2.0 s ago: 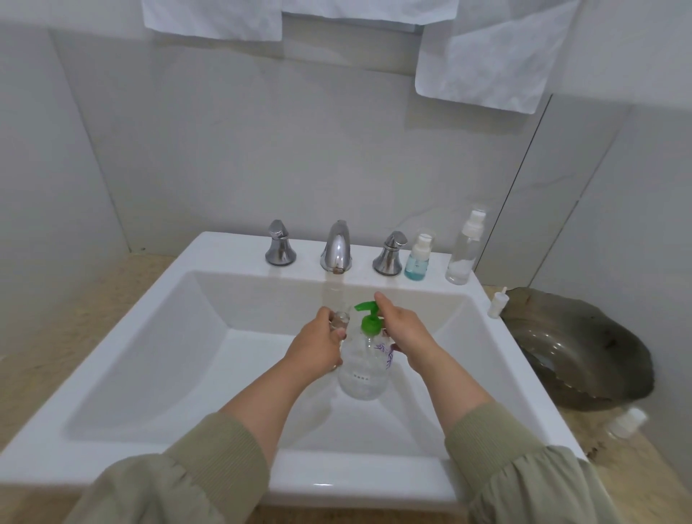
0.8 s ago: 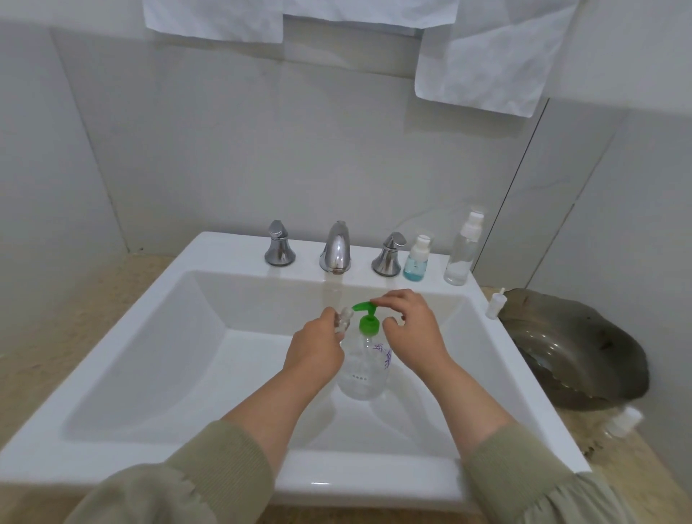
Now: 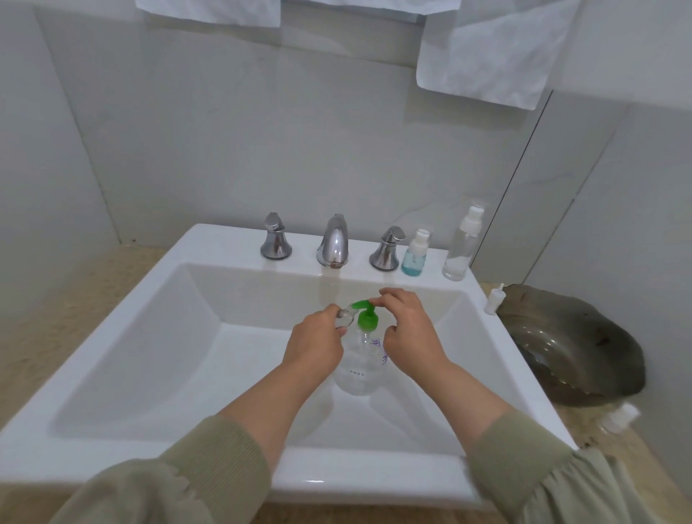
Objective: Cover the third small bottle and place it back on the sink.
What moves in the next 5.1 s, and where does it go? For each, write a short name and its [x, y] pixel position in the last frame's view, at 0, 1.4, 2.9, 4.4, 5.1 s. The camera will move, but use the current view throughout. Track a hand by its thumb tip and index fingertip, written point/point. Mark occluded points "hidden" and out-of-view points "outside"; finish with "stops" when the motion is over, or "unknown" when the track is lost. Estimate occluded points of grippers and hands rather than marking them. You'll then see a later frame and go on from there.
slim small clear bottle: [342, 321] [343, 322] [364, 324] [372, 330] [370, 332]
slim white spray cap: [494, 299] [494, 299] [493, 295] [396, 306] [392, 309]
left hand: [339, 323]/[341, 314] [339, 325]/[340, 320] [367, 334]/[369, 327] [372, 338]/[375, 331] [368, 333]/[378, 332]
right hand: [403, 328]/[373, 298] [396, 328]/[375, 307] [494, 303]/[501, 286] [397, 309]/[392, 290] [393, 315]/[387, 294]

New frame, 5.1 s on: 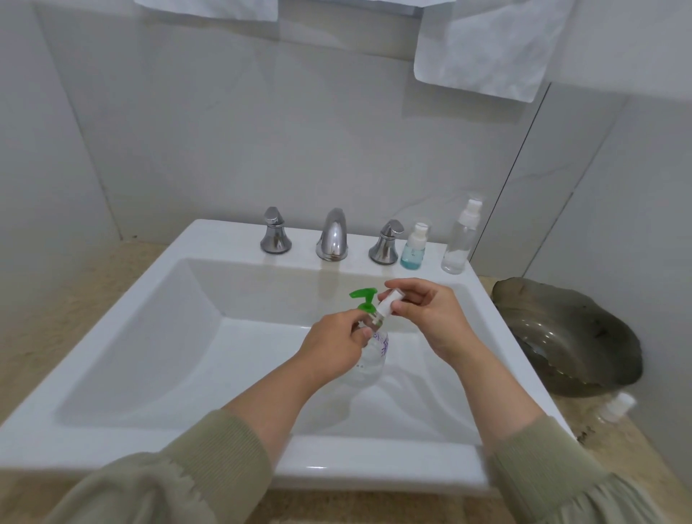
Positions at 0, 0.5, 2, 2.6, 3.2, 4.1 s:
left hand: [367, 325]/[377, 324] [366, 323]/[382, 322] [370, 326]/[379, 325] [370, 326]/[379, 325] [377, 336]/[384, 333] [373, 325]/[372, 322]

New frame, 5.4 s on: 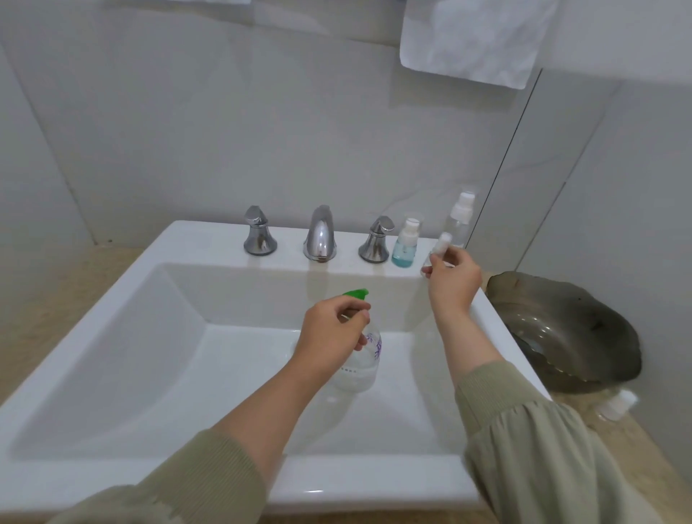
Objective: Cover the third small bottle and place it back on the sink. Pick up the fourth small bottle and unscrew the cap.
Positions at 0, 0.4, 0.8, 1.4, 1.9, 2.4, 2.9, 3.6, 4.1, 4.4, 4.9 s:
slim white spray cap: [442, 242] [432, 233] [429, 228] stops
wider small clear bottle: [597, 419] [597, 419] [597, 419] [597, 419] [597, 419] [594, 432] [500, 387] [374, 326] [349, 316] [350, 319] [349, 327]
white spray cap: [617, 405] [617, 405] [617, 405] [617, 405] [617, 405] hidden hidden [404, 312] [379, 304] [379, 311] [386, 313]
left hand: [360, 313]/[370, 307] [358, 310]/[369, 306] [358, 313]/[370, 309] [360, 318]/[371, 318] [412, 348]/[417, 342] [528, 381]/[529, 341] [504, 378]/[513, 347] [381, 348]/[371, 297] [358, 326]/[354, 297] [358, 328]/[356, 300] [358, 332]/[355, 315]
right hand: [435, 255]/[435, 248] [424, 253]/[431, 245] [422, 264]/[423, 267] [419, 273]/[419, 267] [467, 319]/[458, 304] [593, 371]/[606, 353] [629, 363]/[610, 338] [405, 303]/[414, 293] [381, 291]/[385, 289] [366, 298]/[371, 313] [366, 303]/[378, 322]

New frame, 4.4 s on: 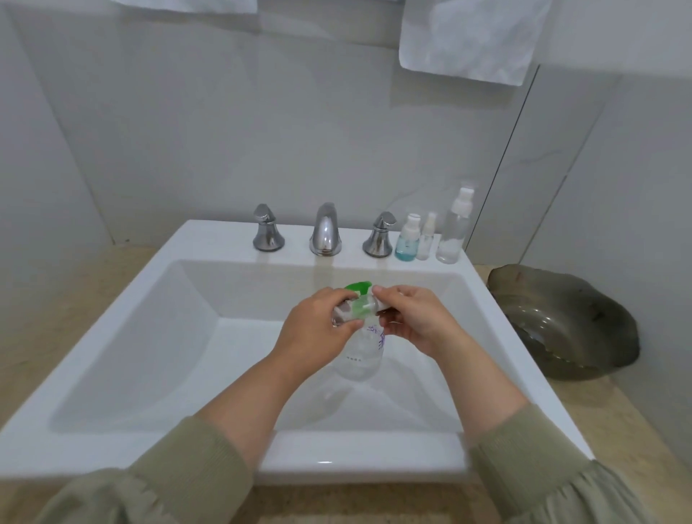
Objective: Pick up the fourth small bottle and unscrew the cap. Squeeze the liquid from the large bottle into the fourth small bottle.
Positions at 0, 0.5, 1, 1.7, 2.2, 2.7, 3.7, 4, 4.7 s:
wider small clear bottle: [355, 309] [354, 317] [354, 318] [349, 312] [349, 313] [338, 320] [347, 318] [347, 319] [341, 314]
white spray cap: [382, 301] [388, 303] [387, 304] [382, 294] [381, 296] [382, 313] [494, 279] stops
left hand: [362, 317]/[360, 292] [362, 321]/[360, 306] [355, 317]/[363, 324] [353, 310]/[359, 313] [355, 313]/[358, 310] [344, 299]/[344, 320] [347, 328]/[348, 320] [347, 328]/[350, 319] [342, 337]/[348, 323]
right hand: [370, 289]/[374, 303] [370, 294]/[381, 311] [367, 296]/[379, 309] [376, 302]/[370, 288] [367, 293]/[364, 292] [381, 323]/[371, 311] [492, 286]/[494, 279] [490, 289]/[493, 283] [442, 279]/[467, 242]

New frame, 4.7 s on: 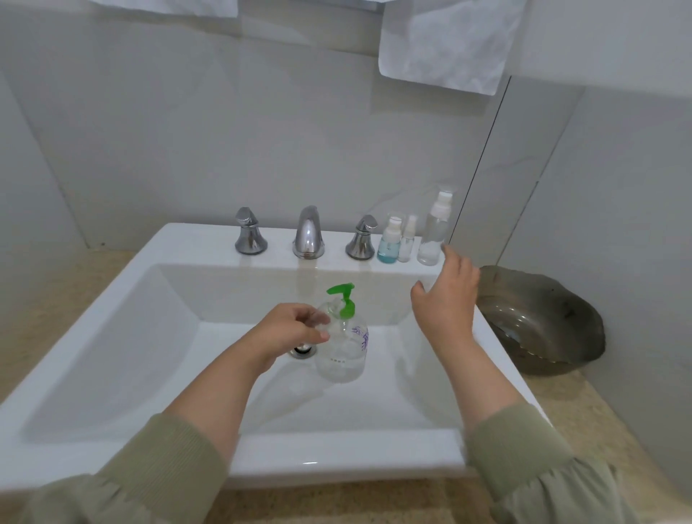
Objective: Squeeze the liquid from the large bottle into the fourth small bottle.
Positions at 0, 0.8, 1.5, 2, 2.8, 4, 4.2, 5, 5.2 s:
large clear bottle with green pump: [343, 342] [345, 341] [377, 344] stops
wider small clear bottle: [324, 316] [320, 306] [356, 300] [354, 300] [350, 299] stops
left hand: [325, 339]/[331, 325] [320, 317]/[316, 299] [349, 304]/[349, 282] [351, 303]/[348, 286] [345, 307]/[346, 291] [354, 305]/[348, 292] stops
right hand: [422, 280]/[445, 244] [345, 291]/[337, 297] [380, 296]/[371, 297] [383, 304]/[371, 298] [375, 289]/[375, 315] stops

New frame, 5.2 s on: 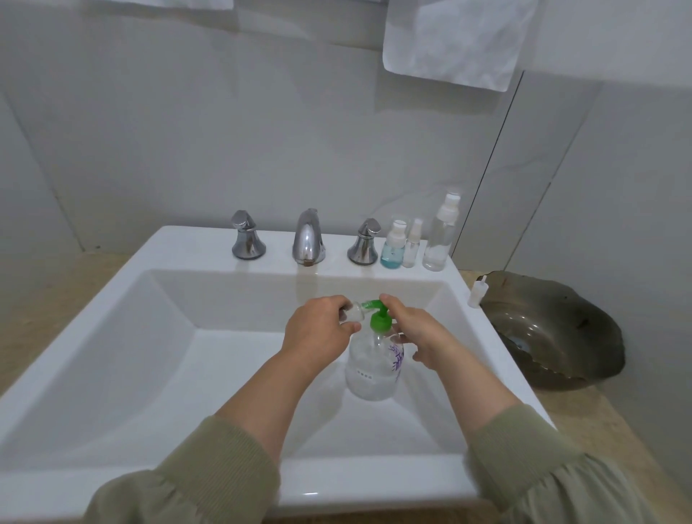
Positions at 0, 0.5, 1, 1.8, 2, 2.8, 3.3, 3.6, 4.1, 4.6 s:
right hand: [380, 295]/[382, 319] [375, 296]/[383, 318] [379, 290]/[379, 308] [375, 291]/[380, 301] [386, 286]/[390, 295] [383, 286]/[384, 292] [383, 284]/[384, 293] [385, 283]/[384, 300] stops

